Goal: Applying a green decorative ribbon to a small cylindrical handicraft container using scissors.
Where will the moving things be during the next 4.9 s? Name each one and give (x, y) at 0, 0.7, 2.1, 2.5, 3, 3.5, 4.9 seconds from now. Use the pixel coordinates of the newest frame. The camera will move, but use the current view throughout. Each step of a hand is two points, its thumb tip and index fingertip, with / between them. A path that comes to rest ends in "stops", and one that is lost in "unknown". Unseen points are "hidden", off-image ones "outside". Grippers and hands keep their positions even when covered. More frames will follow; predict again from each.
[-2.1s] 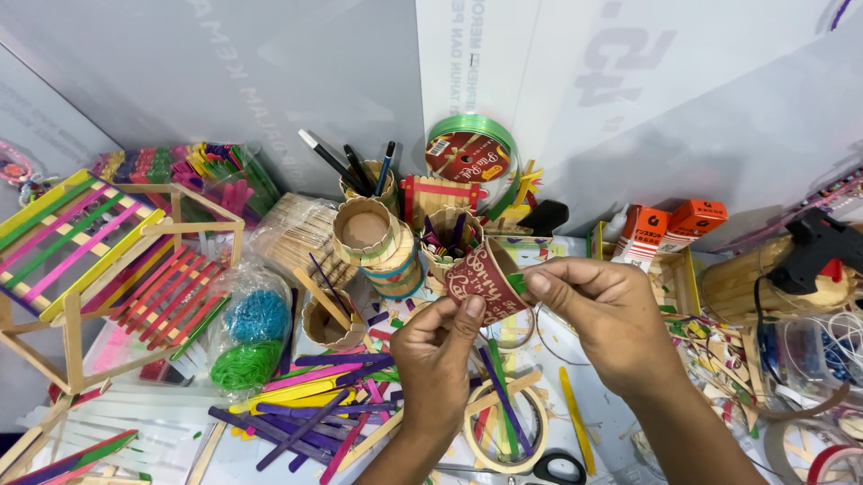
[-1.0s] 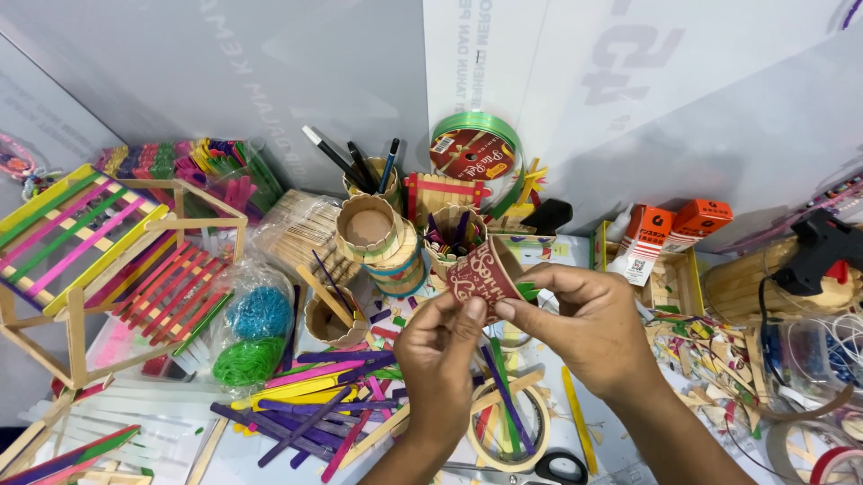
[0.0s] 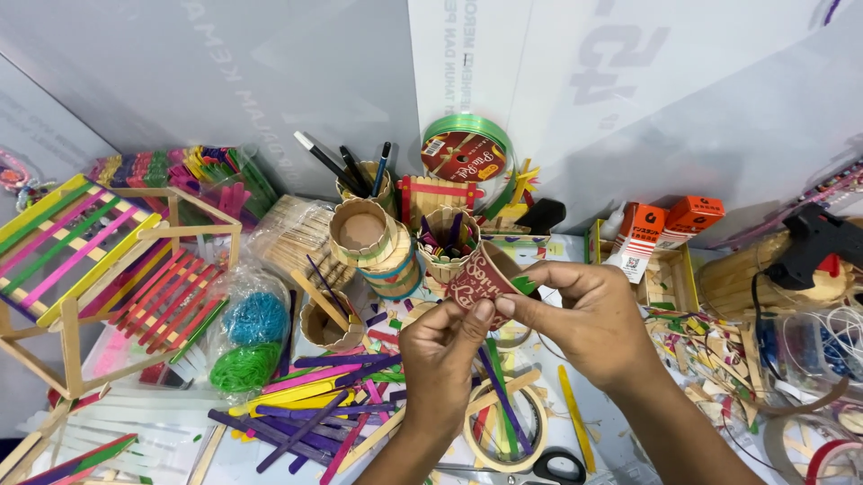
red printed cardboard ring: (481, 283) (480, 283) (462, 277) (418, 259) (416, 260) (449, 271) (440, 266)
short green stick piece: (525, 284) (516, 284) (487, 266) (449, 255) (451, 255) (490, 269) (548, 249)
short green stick piece: (522, 282) (512, 280) (483, 260) (442, 251) (446, 252) (486, 263) (547, 246)
long green craft stick: (503, 391) (503, 391) (503, 391) (503, 391) (533, 401) (542, 390) (542, 390)
left hand: (488, 307)/(497, 311) (480, 305)/(490, 312) (455, 297)/(452, 326) (416, 289)/(423, 301) (419, 290)/(428, 293) (453, 297)/(462, 314) (439, 299)/(453, 301)
right hand: (499, 304)/(497, 295) (494, 300)/(496, 302) (578, 239)/(559, 249) (507, 344)/(522, 358) (515, 350)/(541, 355) (525, 284)/(516, 272) (581, 244)/(571, 246)

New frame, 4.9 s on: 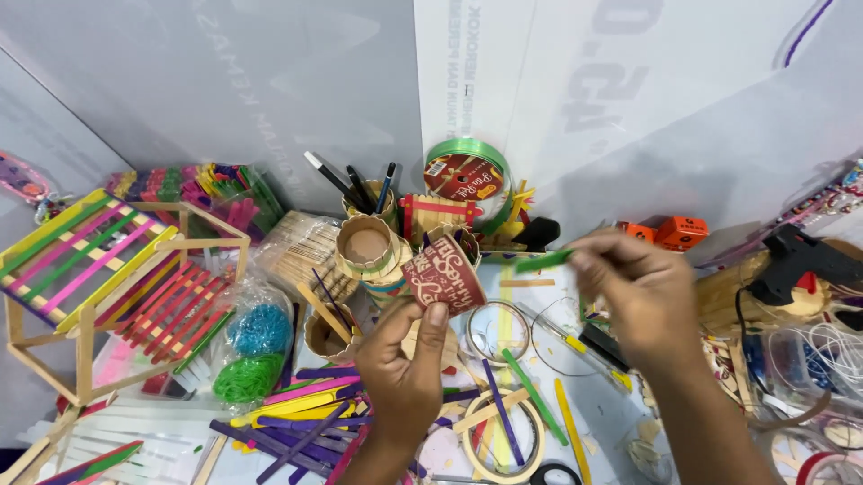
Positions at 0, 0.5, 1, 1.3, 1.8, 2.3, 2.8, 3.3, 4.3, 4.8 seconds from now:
red printed cardboard ring: (444, 276) (517, 281) (499, 284) (502, 294) (568, 280) (578, 284) (577, 269) stops
short green stick piece: (543, 263) (613, 239) (588, 251) (589, 250) (599, 242) (614, 235) (598, 239) (574, 271) (522, 306) (508, 331)
short green stick piece: (542, 260) (607, 233) (583, 250) (594, 248) (617, 237) (627, 231) (618, 232) (586, 264) (533, 295) (508, 312)
long green craft stick: (535, 396) (535, 396) (535, 396) (535, 396) (535, 396) (535, 396) (535, 396) (542, 406) (557, 446) (532, 370)
purple craft stick: (503, 412) (503, 412) (503, 412) (503, 412) (503, 412) (503, 412) (503, 412) (528, 408) (520, 434) (485, 419)
cream masking tape roll: (503, 436) (503, 436) (503, 436) (503, 436) (503, 436) (503, 436) (503, 436) (503, 436) (508, 469) (501, 478)
thin tape ring: (498, 331) (498, 331) (498, 331) (498, 331) (498, 331) (498, 331) (498, 331) (498, 331) (488, 377) (474, 400)
black-handled scissors: (539, 478) (539, 478) (539, 478) (539, 478) (539, 478) (539, 478) (539, 478) (539, 478) outside hidden
left hand: (441, 308)/(454, 311) (512, 340)/(547, 316) (475, 342)/(511, 310) (472, 349)/(502, 334) (493, 342)/(528, 314) (555, 322)/(573, 317) (526, 344)/(516, 342) (520, 376)/(512, 365) (502, 415)/(507, 425) (478, 372)/(481, 381)
right hand: (574, 258)/(564, 260) (641, 240)/(637, 227) (616, 246)/(615, 239) (618, 247)/(617, 239) (629, 235)/(624, 229) (643, 231)/(643, 223) (625, 233)/(623, 228) (598, 261)/(594, 256) (529, 290)/(526, 295) (508, 312)/(500, 294)

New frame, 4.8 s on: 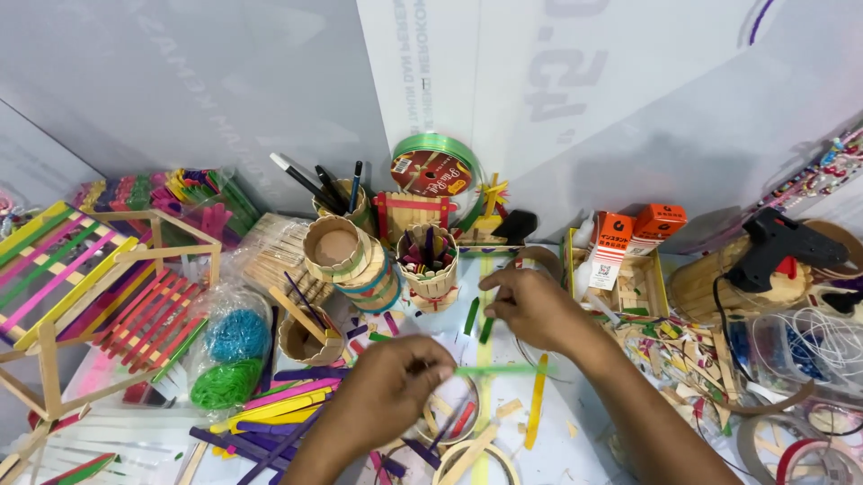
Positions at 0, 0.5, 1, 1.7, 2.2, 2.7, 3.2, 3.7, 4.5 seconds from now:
short green stick piece: (487, 327) (515, 293) (498, 384) (542, 284) (520, 321) (488, 350) (494, 335) (485, 325) (480, 318)
long green craft stick: (504, 369) (481, 353) (492, 368) (556, 252) (522, 292) (470, 333) (488, 363) (484, 357) (478, 350)
purple craft stick: (448, 423) (478, 359) stops
left hand: (451, 372)/(454, 381) (431, 335)/(438, 339) (463, 338)/(466, 307) (491, 471)/outside (470, 334)/(481, 316) (472, 310)/(475, 335) (484, 329)/(496, 345) (487, 330)/(498, 337) (484, 330)/(494, 316)
right hand: (486, 309)/(479, 290) (525, 270)/(518, 271) (485, 362)/(480, 366) (560, 257)/(564, 260) (527, 295)/(524, 300) (488, 329)/(480, 327) (492, 315)/(489, 313) (496, 318)/(482, 299) (484, 308)/(479, 298)

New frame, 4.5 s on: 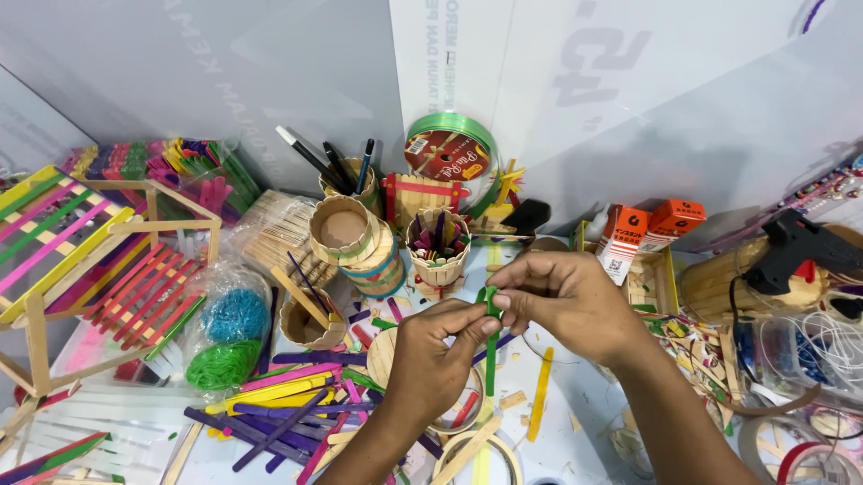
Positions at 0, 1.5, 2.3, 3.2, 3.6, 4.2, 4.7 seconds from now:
short green stick piece: (492, 309) (507, 322) (512, 323) (511, 311) (512, 310) (515, 313) (512, 320)
left hand: (496, 322)/(507, 308) (506, 332)/(516, 337) (510, 337)/(515, 341) (504, 336)/(503, 300) (501, 333)/(502, 301) (495, 322)/(510, 320) (495, 323)/(514, 346)
right hand: (497, 298)/(490, 288) (512, 324)/(489, 307) (513, 329)/(500, 326) (519, 311)/(505, 303) (518, 313)/(503, 301) (520, 316)/(507, 305) (521, 320)/(508, 312)

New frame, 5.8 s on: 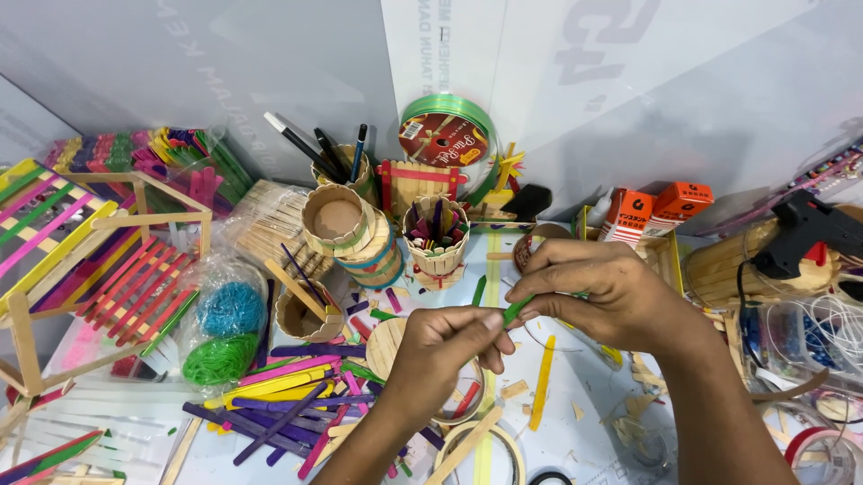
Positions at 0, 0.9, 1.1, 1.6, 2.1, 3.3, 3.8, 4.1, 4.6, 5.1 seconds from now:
short green stick piece: (515, 310) (514, 311) (511, 312) (509, 313) (508, 309) (513, 298) (509, 304) (506, 302) (512, 333) (477, 293)
long green craft stick: (494, 327) (494, 327) (491, 331) (489, 333) (489, 327) (494, 318) (493, 322) (493, 319) (497, 377) (484, 331)
left hand: (499, 318)/(516, 333) (500, 321)/(511, 342) (493, 312)/(511, 348) (484, 313)/(518, 325) (494, 319)/(513, 333) (497, 320)/(514, 319) (496, 319)/(512, 324) (493, 317)/(514, 317) (517, 346)/(522, 341) (480, 302)/(484, 291)
right hand: (522, 311)/(506, 301) (528, 311)/(513, 298) (526, 310)/(513, 296) (526, 309)/(512, 296) (522, 309)/(512, 295) (528, 310)/(503, 255) (521, 308)/(500, 291) (516, 296)/(494, 257) (509, 330)/(474, 288) (505, 277)/(494, 263)

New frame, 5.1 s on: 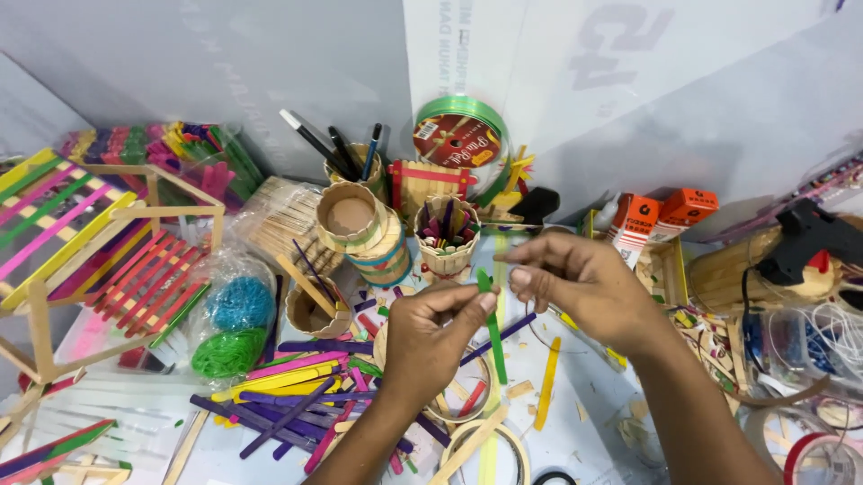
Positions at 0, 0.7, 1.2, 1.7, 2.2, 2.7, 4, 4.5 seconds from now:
short green stick piece: (487, 291) (513, 319) (510, 340) (506, 325) (457, 290) (431, 279) (406, 267) (406, 269)
long green craft stick: (494, 329) (522, 357) (521, 376) (518, 365) (482, 322) (460, 307) (440, 290) (444, 293)
left hand: (490, 300)/(493, 290) (511, 319)/(517, 338) (506, 337)/(524, 331) (520, 331)/(515, 333) (467, 290)/(467, 303) (444, 279)/(445, 282) (416, 264)/(415, 294) (416, 267)/(420, 268)
right hand: (515, 276)/(504, 262) (520, 354)/(503, 359) (520, 374)/(499, 373) (515, 363)/(503, 387) (569, 347)/(557, 335) (572, 336)/(571, 324) unknown

